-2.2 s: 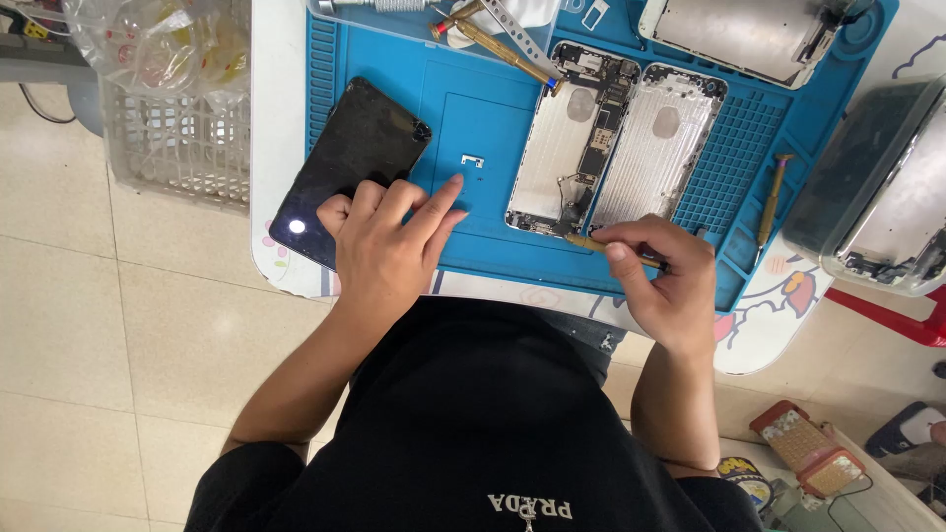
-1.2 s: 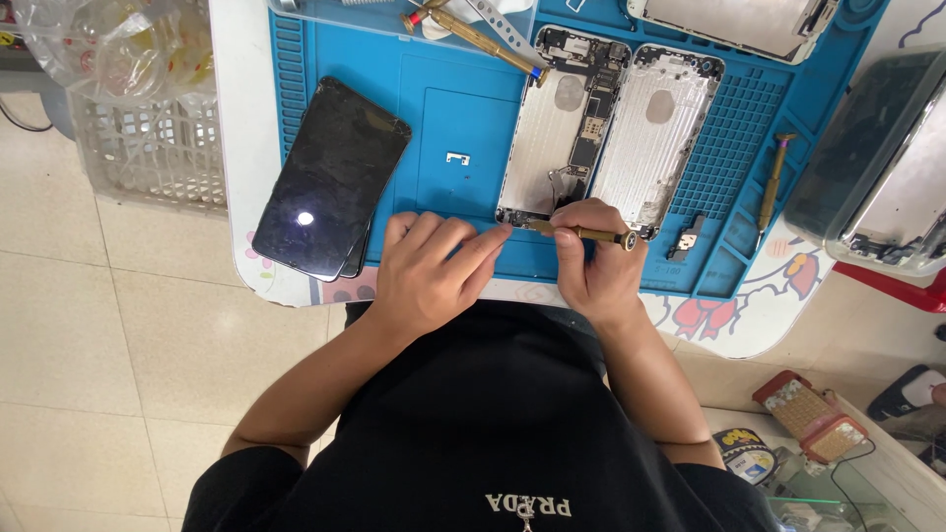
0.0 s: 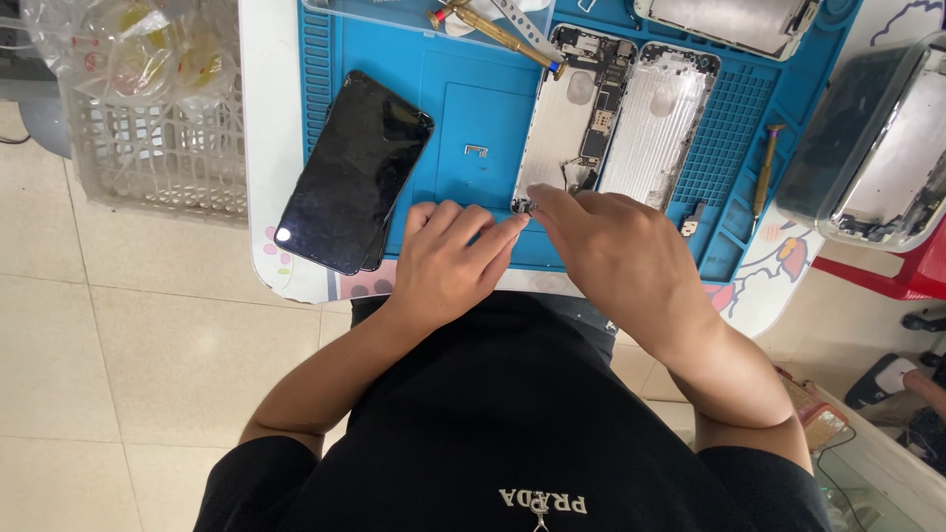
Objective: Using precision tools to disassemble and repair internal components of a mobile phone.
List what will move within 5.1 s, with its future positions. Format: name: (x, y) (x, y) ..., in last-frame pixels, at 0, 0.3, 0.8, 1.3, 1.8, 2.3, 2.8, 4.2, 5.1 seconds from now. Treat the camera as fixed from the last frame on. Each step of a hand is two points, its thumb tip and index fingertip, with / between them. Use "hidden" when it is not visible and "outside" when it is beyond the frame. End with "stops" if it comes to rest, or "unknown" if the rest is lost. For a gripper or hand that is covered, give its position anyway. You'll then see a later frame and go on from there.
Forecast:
left hand: (510, 237)/(524, 216) (510, 236)/(521, 213) (509, 235)/(522, 213) (510, 236)/(524, 214) (511, 236)/(523, 214) (511, 233)/(522, 212) (515, 231)/(526, 210) (520, 257)/(522, 233) (519, 253)/(522, 228)
right hand: (542, 222)/(538, 194) (545, 241)/(548, 172) (548, 228)/(535, 175) (553, 220)/(537, 169) (556, 219)/(525, 170) (564, 227)/(531, 186) (571, 225)/(564, 182) (552, 243)/(520, 196) (541, 243)/(513, 193)

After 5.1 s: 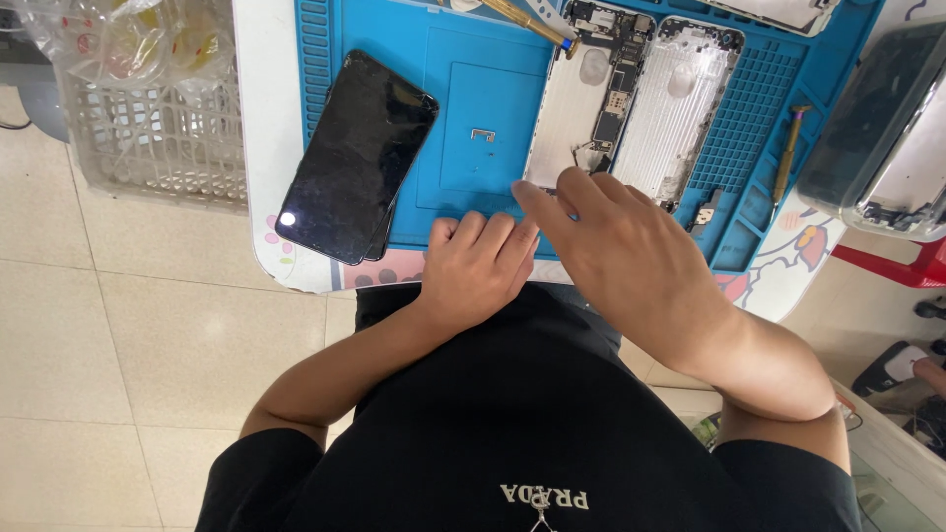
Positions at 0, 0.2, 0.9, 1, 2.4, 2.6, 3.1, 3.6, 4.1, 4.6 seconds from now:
gold precision screwdriver: hidden hidden hidden (585, 191) (625, 157) (595, 161) (625, 174) (616, 177) stops
left hand: (529, 241)/(533, 215) (530, 240)/(543, 200) (534, 238)/(545, 197) (535, 239)/(546, 197) (528, 237)/(533, 204) (528, 234)/(534, 197) (534, 213)/(551, 195) (553, 202)/(548, 194) (556, 202)/(546, 194) (559, 201)/(555, 192)
right hand: (555, 231)/(526, 178) (561, 220)/(564, 179) (569, 212)/(577, 195) (584, 207)/(587, 178) (607, 168)/(632, 135) (604, 183)/(607, 180) (616, 184)/(623, 185) (606, 189)/(614, 188) stops

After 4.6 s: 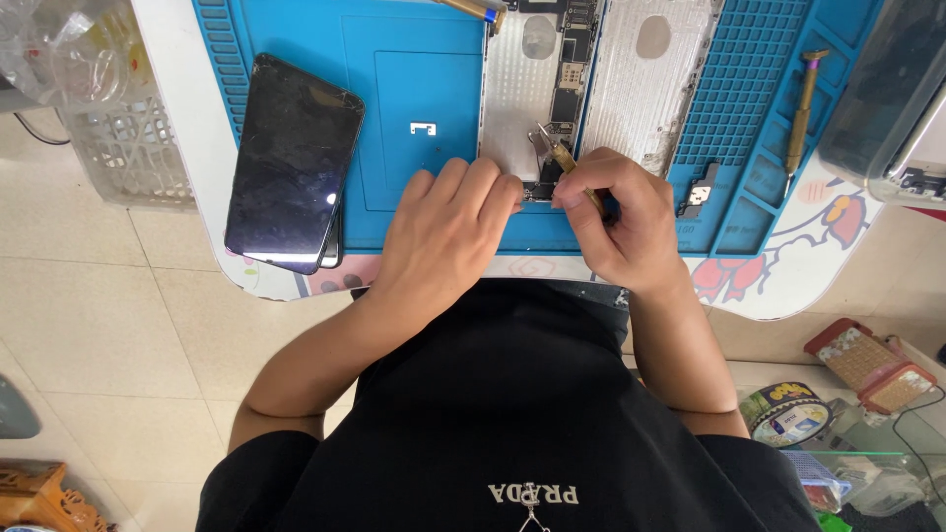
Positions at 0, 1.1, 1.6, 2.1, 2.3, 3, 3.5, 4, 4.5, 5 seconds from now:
gold precision screwdriver: (573, 170) (491, 210) (478, 240) (490, 232) (490, 237) (495, 241) (494, 240) (488, 227) (482, 222) (478, 216)
tiny black phone part: hidden (401, 196) (413, 206) (415, 210) (419, 209) (428, 213) (427, 213) (428, 194) (418, 177) (403, 178)
left hand: (512, 206)/(506, 197) (405, 189)/(389, 181) (411, 205)/(410, 196) (414, 206)/(410, 202) (416, 204)/(415, 200) (425, 209)/(426, 205) (422, 211)/(423, 206) (426, 191)/(411, 187) (423, 181)/(407, 172) (386, 203)/(384, 172)
right hand: (568, 183)/(572, 185) (502, 229)/(490, 220) (481, 252)/(467, 247) (490, 244)/(477, 237) (489, 249)/(476, 244) (497, 252)/(481, 249) (496, 253)/(480, 250) (496, 239)/(481, 232) (486, 233)/(474, 203) (482, 228)/(470, 197)

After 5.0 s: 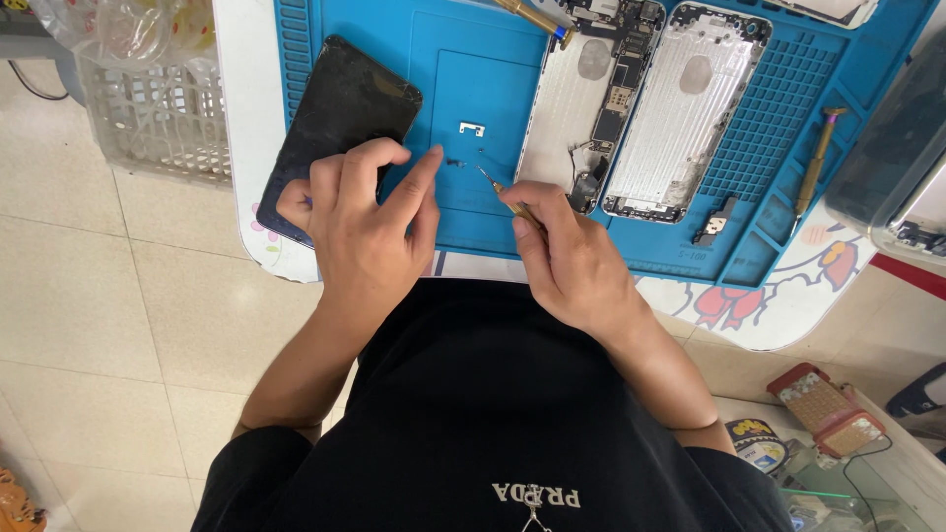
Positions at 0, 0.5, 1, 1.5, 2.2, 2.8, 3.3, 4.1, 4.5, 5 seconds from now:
gold precision screwdriver: (520, 210) (514, 211) (514, 215) (522, 213) (553, 232) (679, 233) (677, 224) (688, 216) (626, 222) (623, 209)
left hand: (431, 187)/(437, 156) (451, 185)/(449, 154) (455, 182)/(465, 163) (460, 179)/(455, 161) (484, 208)/(509, 181) (541, 211)/(562, 168) (545, 212)/(563, 162) (550, 208)/(563, 162) (550, 208)/(560, 161) (550, 215)/(526, 122)
right hand: (522, 222)/(516, 191) (514, 221)/(508, 190) (513, 225)/(507, 194) (530, 226)/(526, 200) (542, 241)/(541, 223) (654, 221)/(645, 211) (665, 214)/(652, 206) (689, 214)/(669, 201) (597, 210)/(603, 200) (593, 193)/(604, 188)

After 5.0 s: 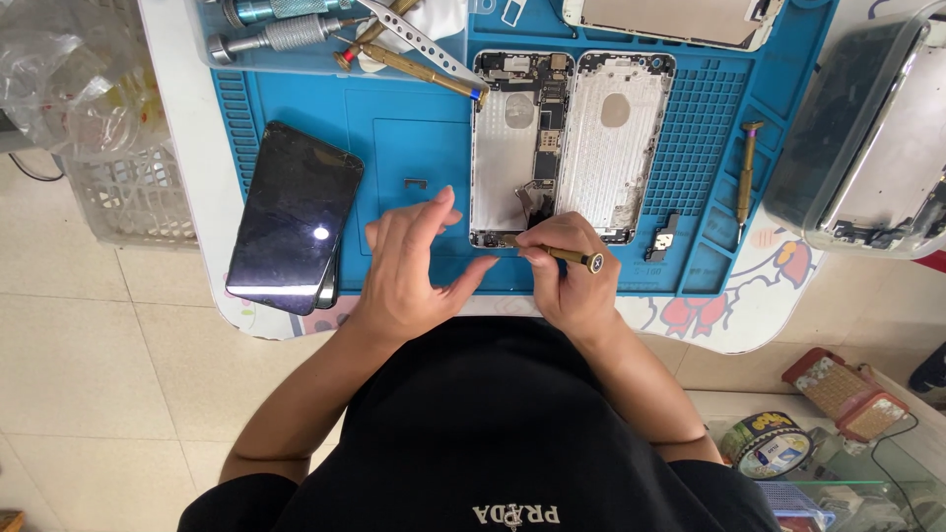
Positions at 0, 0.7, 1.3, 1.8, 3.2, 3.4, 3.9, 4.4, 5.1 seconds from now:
gold precision screwdriver: (556, 251) (527, 294) hidden hidden hidden hidden (501, 262) hidden hidden
left hand: (493, 262)/(444, 189) (486, 258)/(481, 213) (474, 294)/(474, 263) (435, 274)/(417, 235) (416, 269)/(397, 225) (444, 287)/(430, 248) (483, 298)/(484, 263) (483, 301)/(479, 270) (485, 302)/(480, 271)
right hand: (525, 240)/(536, 233) (495, 282)/(489, 262) (517, 288)/(490, 265) (486, 266)/(494, 236) (487, 275)/(498, 251) (489, 267)/(489, 245) (484, 275)/(494, 217) (487, 282)/(509, 245) (500, 293)/(468, 241)

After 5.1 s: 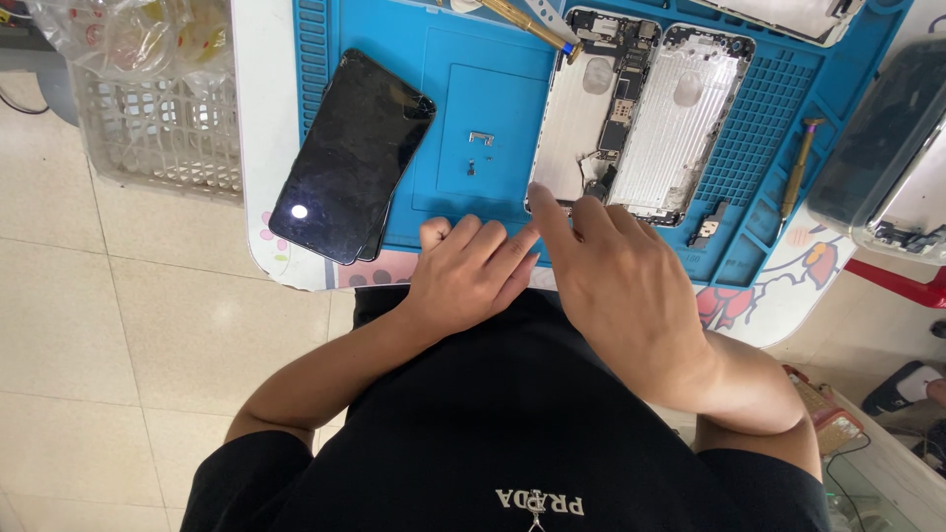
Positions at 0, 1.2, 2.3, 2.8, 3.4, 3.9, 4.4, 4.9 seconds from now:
gold precision screwdriver: hidden (569, 210) (557, 208) (557, 203) (558, 206) (651, 190) (603, 199) (576, 230)
left hand: (531, 260)/(534, 225) (532, 254)/(543, 211) (532, 251)/(543, 210) (533, 252)/(543, 208) (533, 254)/(542, 210) (534, 253)/(546, 211) (534, 250)/(545, 211) (533, 253)/(537, 215)
right hand: (566, 243)/(542, 185) (575, 224)/(583, 212) (560, 223)/(568, 207) (563, 220)/(570, 203) (562, 222)/(572, 206) (650, 187)/(642, 182) (593, 190)/(592, 185) (546, 223)/(558, 209)

